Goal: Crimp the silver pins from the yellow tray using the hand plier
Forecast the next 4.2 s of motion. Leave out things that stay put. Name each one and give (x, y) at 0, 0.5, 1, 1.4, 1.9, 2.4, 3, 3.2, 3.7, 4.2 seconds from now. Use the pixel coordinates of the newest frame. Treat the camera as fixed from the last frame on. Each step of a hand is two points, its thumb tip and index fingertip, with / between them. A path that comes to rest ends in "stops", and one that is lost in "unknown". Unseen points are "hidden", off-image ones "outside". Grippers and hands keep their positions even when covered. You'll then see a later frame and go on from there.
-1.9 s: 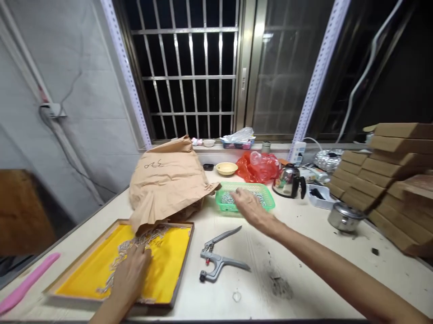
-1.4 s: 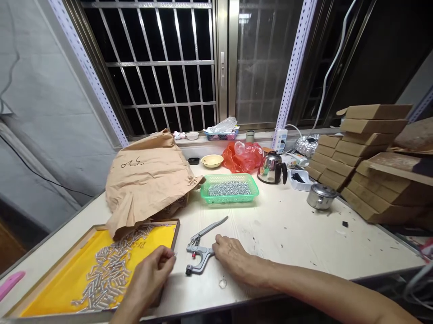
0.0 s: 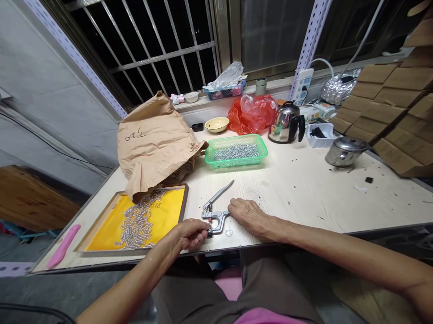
silver hand plier: (219, 212) (219, 215) (218, 215) (227, 213) (232, 210) (232, 210) (219, 219) (216, 225) (214, 206) (215, 223)
right hand: (236, 213)/(233, 216) (233, 221)/(222, 192) (232, 219)/(231, 201) (233, 220)/(231, 202) (242, 218)/(237, 200) (237, 209)/(243, 207) (234, 192)/(235, 191) (215, 217)/(213, 216) (193, 249)/(193, 245) (227, 158)/(223, 151)

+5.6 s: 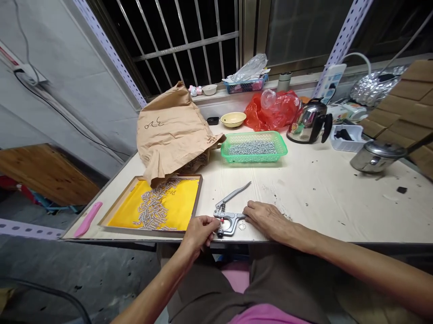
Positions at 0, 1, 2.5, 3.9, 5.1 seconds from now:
silver hand plier: (229, 213) (230, 212) (236, 204) (225, 217) (223, 221)
left hand: (223, 220)/(219, 226) (225, 225)/(219, 232) (236, 209)/(236, 195) (255, 232)/(261, 226) (169, 197)/(172, 201)
right hand: (247, 217)/(249, 219) (248, 226)/(238, 191) (247, 220)/(247, 198) (227, 213)/(225, 214) (208, 181)/(208, 186)

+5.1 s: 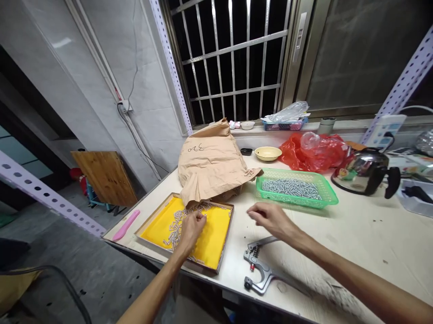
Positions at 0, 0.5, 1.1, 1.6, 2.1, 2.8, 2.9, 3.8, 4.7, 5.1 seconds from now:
silver hand plier: (267, 267) (267, 267) (266, 260) (269, 259) (275, 255) (277, 259) (279, 259) (277, 262) (294, 256) (287, 262)
small silver pin: hidden (210, 233) hidden hidden (263, 269) (264, 275) (264, 275) hidden hidden hidden
left hand: (204, 218)/(205, 223) (212, 230)/(209, 235) (233, 261)/(237, 265) (239, 261)/(240, 266) (268, 268)/(256, 274) (268, 276)/(258, 282) (268, 276)/(258, 282) (272, 269)/(265, 267) (296, 262)/(291, 261) (294, 274)/(297, 265)
right hand: (250, 213)/(248, 218) (215, 226)/(213, 229) (279, 272)/(280, 273) (296, 278)/(296, 281) (302, 268)/(304, 275) (303, 275)/(303, 272) (301, 282)/(290, 248) (295, 278)/(291, 253) (302, 260)/(304, 262) (306, 279)/(297, 254)

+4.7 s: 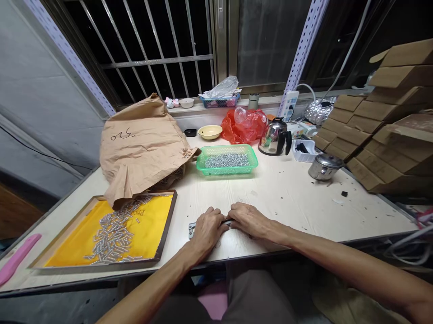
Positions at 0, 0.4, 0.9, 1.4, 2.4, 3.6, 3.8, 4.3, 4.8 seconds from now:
silver hand plier: (225, 223) (219, 231) (201, 237) (199, 231) (205, 229) (210, 219) (211, 218) (210, 220) (219, 216)
left hand: (228, 227)/(225, 227) (226, 237)/(228, 229) (232, 248)/(235, 239) (149, 258)/(160, 254) (141, 216)/(139, 223) (207, 232)/(198, 245) (208, 232)/(200, 245) (208, 233)/(198, 246) (218, 226)/(220, 206)
right hand: (231, 224)/(233, 224) (233, 237)/(228, 220) (211, 214)/(210, 213) (182, 253)/(180, 257) (224, 235)/(225, 237) (231, 220)/(230, 223) (227, 227)/(221, 205) (225, 226)/(219, 203) (225, 223)/(223, 208)

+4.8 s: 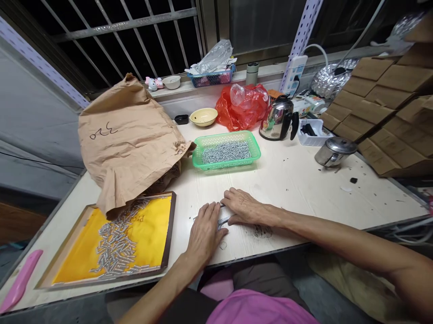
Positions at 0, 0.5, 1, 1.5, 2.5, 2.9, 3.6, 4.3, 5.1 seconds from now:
silver hand plier: (222, 218) (225, 212) (221, 214) (207, 226) (208, 232) (208, 232) (210, 224) (210, 227) (211, 233)
small silver pin: hidden hidden hidden hidden hidden hidden (199, 239) (201, 246) (205, 255)
left hand: (221, 228)/(222, 207) (226, 220)/(227, 209) (225, 222)/(227, 209) (238, 237)/(240, 225) (136, 213)/(135, 218) (135, 223)/(139, 224) (202, 235)/(198, 241) (207, 245)/(198, 253) (213, 254)/(200, 264)
right hand: (229, 224)/(225, 207) (233, 220)/(233, 209) (233, 223)/(230, 205) (215, 202)/(216, 202) (216, 171)/(213, 162) (218, 213)/(213, 214) (229, 228)/(231, 231) (230, 229)/(232, 234) (216, 202)/(221, 202)

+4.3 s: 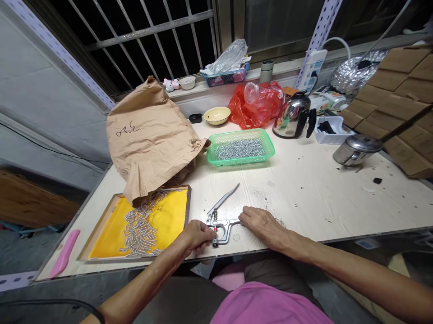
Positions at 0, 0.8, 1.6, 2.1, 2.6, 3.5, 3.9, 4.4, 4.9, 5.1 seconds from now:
silver hand plier: (224, 218) (225, 224) (230, 226) (231, 225) (233, 224) (227, 216) (228, 215) (220, 220) (212, 230) (208, 231)
small silver pin: (216, 234) (220, 243) (223, 243) (224, 242) (224, 241) hidden hidden hidden hidden hidden
left hand: (221, 233)/(213, 240) (227, 242)/(215, 250) (230, 241)/(219, 251) (233, 241)/(221, 249) (234, 240)/(222, 248) (226, 223)/(227, 213) (229, 220)/(228, 221) (239, 234)/(240, 219) (249, 244)/(249, 227) (242, 266)/(247, 256)
right hand: (244, 221)/(245, 225) (229, 196)/(234, 195) (238, 194)/(239, 197) (243, 195)/(239, 196) (247, 233)/(243, 204) (230, 224)/(232, 213) (228, 222)/(234, 219) (234, 204)/(234, 204) (211, 224)/(213, 225) (203, 239)/(207, 238)

